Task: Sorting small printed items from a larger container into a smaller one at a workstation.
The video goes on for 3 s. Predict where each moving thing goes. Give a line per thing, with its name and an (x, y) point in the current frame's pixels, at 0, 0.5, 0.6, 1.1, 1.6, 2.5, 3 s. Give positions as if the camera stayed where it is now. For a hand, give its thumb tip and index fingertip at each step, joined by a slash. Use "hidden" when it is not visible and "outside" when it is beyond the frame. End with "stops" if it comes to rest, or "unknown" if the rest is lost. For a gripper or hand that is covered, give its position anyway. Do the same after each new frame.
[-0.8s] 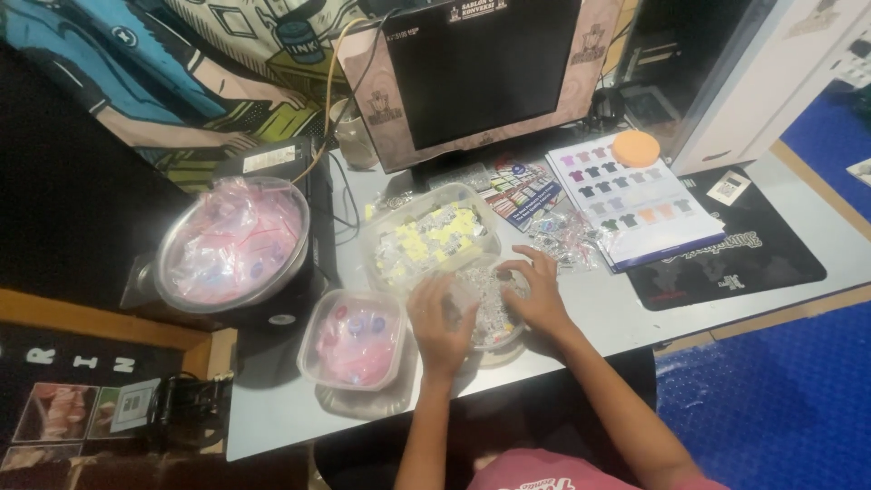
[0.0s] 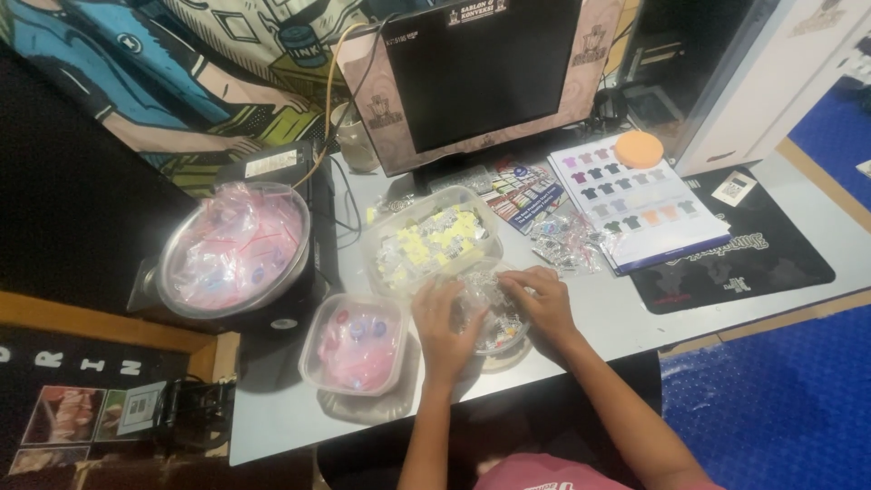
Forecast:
right hand: (502, 282)/(499, 281) (500, 281)/(495, 279) (505, 275)/(496, 274) (508, 274)/(505, 270) (501, 287)/(500, 277) (492, 306)/(493, 297) (494, 307)/(491, 305)

